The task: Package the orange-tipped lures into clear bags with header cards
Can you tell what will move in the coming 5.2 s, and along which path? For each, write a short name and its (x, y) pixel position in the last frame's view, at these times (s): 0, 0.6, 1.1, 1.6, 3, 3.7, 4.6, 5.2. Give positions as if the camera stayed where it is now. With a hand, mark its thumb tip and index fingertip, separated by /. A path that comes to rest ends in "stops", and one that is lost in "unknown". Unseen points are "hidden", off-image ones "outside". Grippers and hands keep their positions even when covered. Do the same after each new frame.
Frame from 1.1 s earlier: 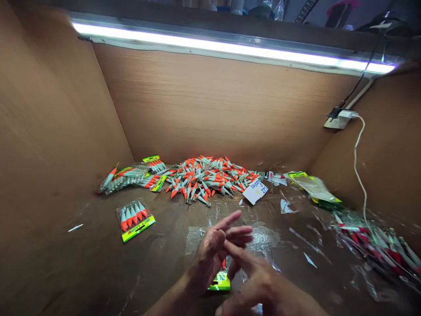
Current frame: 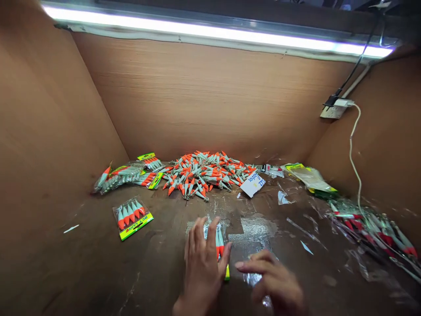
filled lure packet with yellow header: (217, 248) (171, 227) (97, 227) stops
white cardboard sleeve with blue lettering: (253, 183) (255, 181) (259, 178) (210, 225) (201, 219) (196, 220) (198, 224) (198, 218)
orange-tipped white lure: hidden hidden hidden hidden hidden hidden (198, 170) (215, 217)
left hand: (228, 244)/(221, 224) (172, 233)/(171, 208) (122, 221)/(115, 203) (216, 244)/(206, 206) (200, 236)/(202, 204) (196, 239)/(200, 204) (197, 243)/(201, 206) (197, 237)/(199, 203)
right hand: (252, 293)/(244, 294) (251, 194)/(250, 187) (259, 188)/(254, 183) (227, 204)/(227, 195) (215, 221)/(215, 223) (202, 186)/(207, 190) (200, 170)/(200, 173) (216, 217)/(215, 217)

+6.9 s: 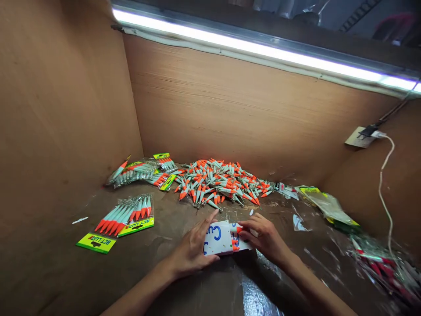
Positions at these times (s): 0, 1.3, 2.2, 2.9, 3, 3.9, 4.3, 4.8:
white cardboard sleeve with blue lettering: (224, 238) (218, 247) (232, 240) (222, 241) (222, 242) (230, 244) (230, 247) (240, 245)
orange-tipped white lure: (237, 230) (230, 243) stops
orange-tipped white lure: hidden (222, 168) (234, 230) (228, 238) stops
orange-tipped white lure: hidden hidden hidden hidden hidden (242, 233) (238, 234) (256, 236)
left hand: (214, 257)/(216, 213) (208, 269)/(217, 218) (212, 258)/(219, 215) (209, 261)/(216, 216) (209, 264)/(216, 217) (211, 260)/(218, 216) (210, 263)/(219, 220) (217, 258)/(224, 232)
right hand: (242, 232)/(238, 228) (219, 170)/(219, 172) (243, 231)/(244, 234) (218, 198)/(215, 199) (213, 196)/(211, 198) (245, 235)/(242, 236) (227, 232)/(229, 235) (289, 197)/(289, 195)

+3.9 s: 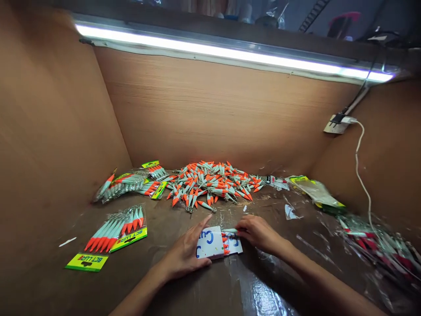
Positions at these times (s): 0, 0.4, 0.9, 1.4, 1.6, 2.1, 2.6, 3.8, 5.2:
white cardboard sleeve with blue lettering: (216, 243) (215, 246) (225, 242) (237, 250) (238, 248) (238, 248) (247, 258) stops
stack of clear bags with yellow headers: (316, 191) (316, 191) (316, 191) (311, 183) (310, 183) (314, 181) (256, 209) (294, 213) (179, 244)
orange-tipped white lure: (230, 231) (226, 232) (243, 231) (243, 231) (243, 231) (243, 231) hidden hidden hidden
left hand: (207, 262)/(210, 217) (206, 264)/(211, 221) (212, 258)/(218, 232) (222, 271)/(227, 238) (222, 269)/(227, 238) (223, 268)/(225, 236) (247, 208)/(256, 215) (269, 198)/(273, 200) (167, 233)/(172, 226)
right hand: (238, 231)/(236, 233) (221, 231)/(223, 234) (278, 190)/(278, 187) (313, 185)/(315, 183) (316, 191)/(318, 189) (320, 181)/(322, 179) (270, 219)/(267, 222) (329, 286)/(315, 286) (284, 207)/(278, 204)

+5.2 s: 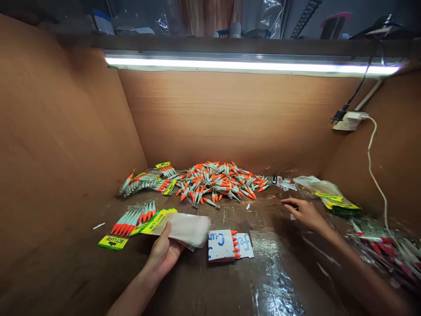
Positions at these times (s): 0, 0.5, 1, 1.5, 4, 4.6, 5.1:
white cardboard sleeve with blue lettering: (228, 246) (220, 246) (247, 243) (254, 246) stops
stack of clear bags with yellow headers: (179, 227) (186, 231) (175, 235) stops
single clear bag with yellow header: hidden hidden (185, 236) (202, 238) hidden (195, 307) (207, 258)
left hand: (174, 223)/(179, 218) (184, 230)/(185, 218) (189, 209)/(188, 211) (217, 209)/(216, 216) outside (213, 282)/(204, 284) (228, 242)/(219, 242)
right hand: (285, 205)/(280, 203) (232, 268)/(222, 230) (273, 254)/(251, 242) (229, 215)/(226, 215) outside/(306, 299) unknown

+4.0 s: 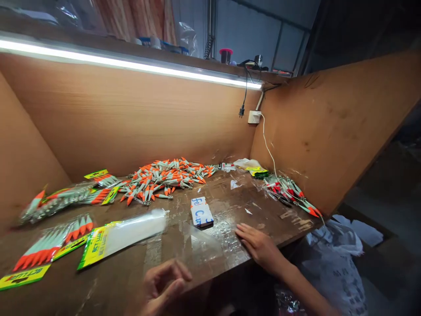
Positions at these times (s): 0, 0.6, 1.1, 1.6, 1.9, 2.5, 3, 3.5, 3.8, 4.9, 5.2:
white cardboard sleeve with blue lettering: (201, 213) (201, 213) (201, 213) (202, 208) (205, 208) (207, 211) (210, 211) (210, 212) (208, 213) (207, 214) (207, 216)
single clear bag with yellow header: hidden (144, 269) (157, 237) (161, 244) (164, 243) (170, 232) (168, 227) (167, 229) (167, 223) (173, 222) (172, 220)
left hand: (182, 279)/(180, 293) (159, 244)/(154, 253) (176, 217)/(170, 222) (171, 223)/(166, 232) (174, 225)/(170, 232) (186, 222)/(189, 207) (202, 220)/(196, 211) (197, 210)/(191, 207) (201, 222)/(197, 209) (200, 225)/(205, 224) (202, 229)/(202, 214)

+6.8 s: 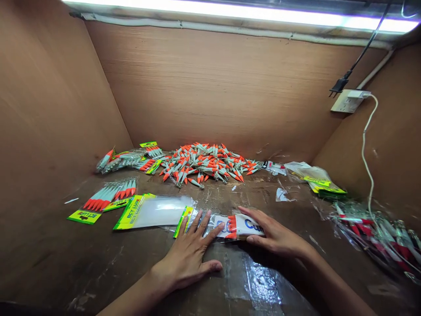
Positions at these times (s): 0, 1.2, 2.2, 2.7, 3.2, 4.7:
white cardboard sleeve with blue lettering: (242, 226) (239, 230) (243, 228) (217, 169) (207, 165) (172, 146)
single clear bag with yellow header: hidden (198, 216) (198, 218) (212, 202) (209, 201) (198, 178)
right hand: (251, 241)/(242, 209) (242, 248)/(233, 214) (239, 244)/(242, 201) (262, 210)/(275, 182) (253, 213)/(261, 186) (250, 220)/(253, 191)

